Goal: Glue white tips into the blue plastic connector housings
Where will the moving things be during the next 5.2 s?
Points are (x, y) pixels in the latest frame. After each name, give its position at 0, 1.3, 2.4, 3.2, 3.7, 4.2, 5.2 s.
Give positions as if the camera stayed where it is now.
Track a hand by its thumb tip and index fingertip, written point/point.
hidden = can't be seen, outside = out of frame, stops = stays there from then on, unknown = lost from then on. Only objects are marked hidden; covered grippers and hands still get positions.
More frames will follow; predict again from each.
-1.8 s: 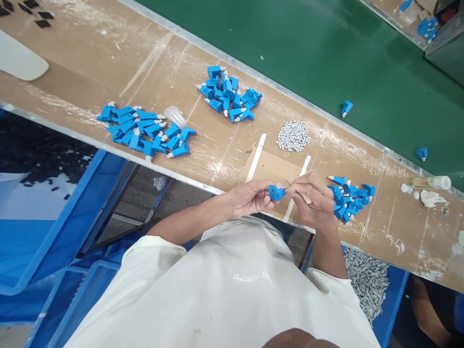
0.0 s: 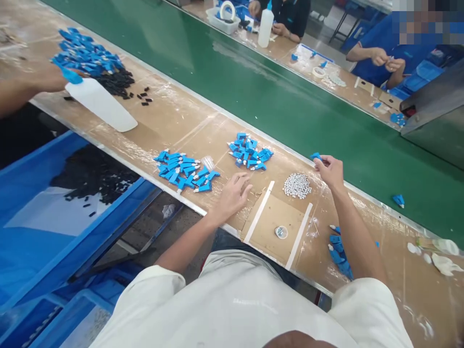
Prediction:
blue connector housing with white tip: hidden (293, 221) (280, 217) (265, 206) (270, 215) (291, 232) (287, 233)
thin wooden glue stick: hidden hidden (287, 229) (315, 225) (307, 228) (299, 231) (294, 233)
left hand: (250, 186)/(252, 181) (235, 137)/(230, 142) (277, 210)/(272, 205) (274, 203)/(273, 201) (276, 211)/(277, 210) (288, 226)/(284, 233) (288, 229)/(281, 237)

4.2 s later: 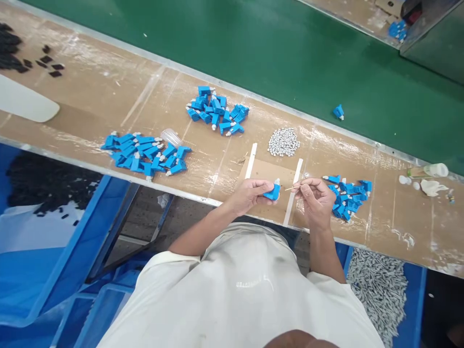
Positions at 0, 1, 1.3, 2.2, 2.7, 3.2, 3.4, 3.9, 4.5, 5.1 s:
blue connector housing with white tip: (273, 191) (273, 196) (272, 196) (254, 191) (246, 191) (245, 193) (246, 190) (250, 189) (255, 181) (263, 183)
blue connector housing with white tip: (339, 112) (339, 112) (339, 112) (339, 112) (303, 93) (326, 159) (325, 160) (322, 165) stops
thin wooden glue stick: (291, 189) (286, 192) (285, 192) (286, 169) hidden hidden hidden hidden (312, 176) hidden
left hand: (278, 186)/(276, 194) (277, 189)/(274, 199) (275, 188)/(275, 198) (254, 187)/(258, 192) (244, 185)/(252, 190) (245, 187)/(250, 190) (245, 184)/(249, 186) (247, 186)/(251, 186) (250, 178)/(258, 179) (260, 176)/(266, 175)
right hand: (301, 185)/(300, 185) (294, 192)/(289, 190) (292, 193)/(287, 192) (293, 175)/(288, 169) (303, 98)/(305, 96) (326, 167)/(329, 166) (305, 168)/(306, 163) (295, 156)/(291, 159) (294, 150)/(297, 154) (284, 172)/(286, 174)

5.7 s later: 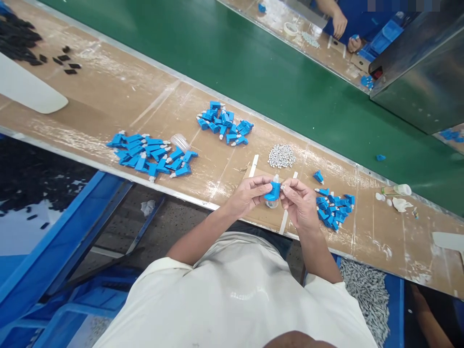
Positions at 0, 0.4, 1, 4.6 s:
blue connector housing with white tip: (381, 158) (381, 158) (381, 158) (287, 193)
left hand: (273, 186)/(275, 186) (273, 187)/(276, 186) (274, 189)/(276, 188) (283, 196)/(282, 200)

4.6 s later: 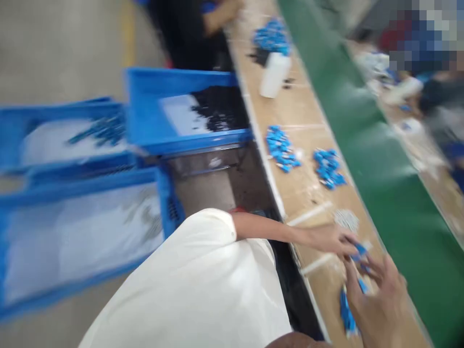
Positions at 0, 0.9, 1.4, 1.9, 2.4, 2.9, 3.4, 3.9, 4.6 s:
blue connector housing with white tip: (359, 251) (347, 257) (336, 228) (330, 224) (327, 224) (328, 238) (328, 248) (326, 248) (323, 246)
thin wooden glue stick: hidden hidden (327, 250) (325, 248) (324, 249) (337, 256) (345, 254) stops
left hand: (357, 251)/(358, 252) (356, 264)/(347, 255) (343, 227)/(335, 226) (335, 225)/(328, 223) (332, 223)/(327, 223) (335, 237)/(324, 239) (339, 246)/(325, 249) (338, 245)/(324, 249) (334, 243)/(324, 249)

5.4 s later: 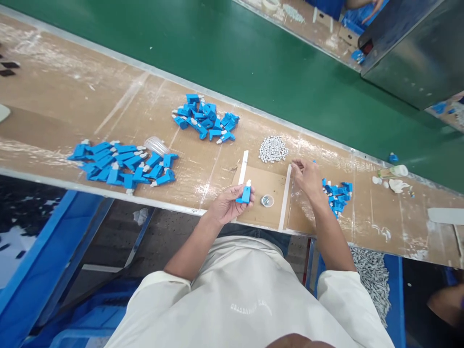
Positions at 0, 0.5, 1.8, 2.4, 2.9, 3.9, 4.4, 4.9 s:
blue connector housing with white tip: (244, 194) (247, 195) (268, 194) (267, 202) (266, 201) (264, 203) (269, 207) (266, 209)
left hand: (248, 191)/(249, 191) (251, 192)/(252, 193) (270, 189)/(271, 194) (270, 194)/(269, 201) (268, 194)/(268, 199) (269, 194)/(263, 202) (273, 199)/(268, 207) (270, 200)/(266, 209)
right hand: (291, 166)/(288, 164) (286, 160)/(281, 162) (282, 195)/(279, 192) (279, 197)/(277, 200) (278, 198)/(272, 200) (276, 201)/(276, 202) (281, 203)/(267, 199) (284, 205)/(264, 199)

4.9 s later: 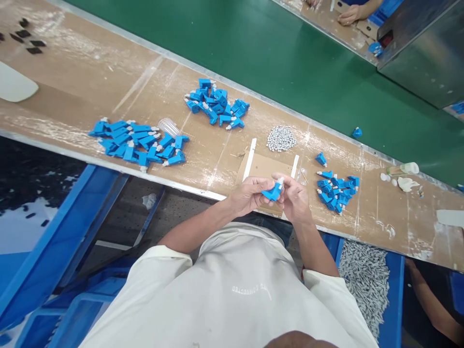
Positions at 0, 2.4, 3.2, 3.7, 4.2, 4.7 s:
blue connector housing with white tip: (357, 132) (337, 111) (257, 174) (251, 173) (253, 172) (262, 177)
thin wooden glue stick: hidden (304, 171) (286, 179) (278, 183) (280, 182) (280, 187)
left hand: (278, 182)/(273, 192) (231, 167)/(237, 170) (256, 171)/(255, 170) (253, 171)/(253, 166) (253, 170)/(254, 169) (262, 172)/(261, 174)
right hand: (291, 187)/(272, 183) (328, 111)/(331, 115) (292, 188)/(293, 177) (277, 181)/(274, 183) (282, 182)/(279, 186) (287, 187)/(282, 191)

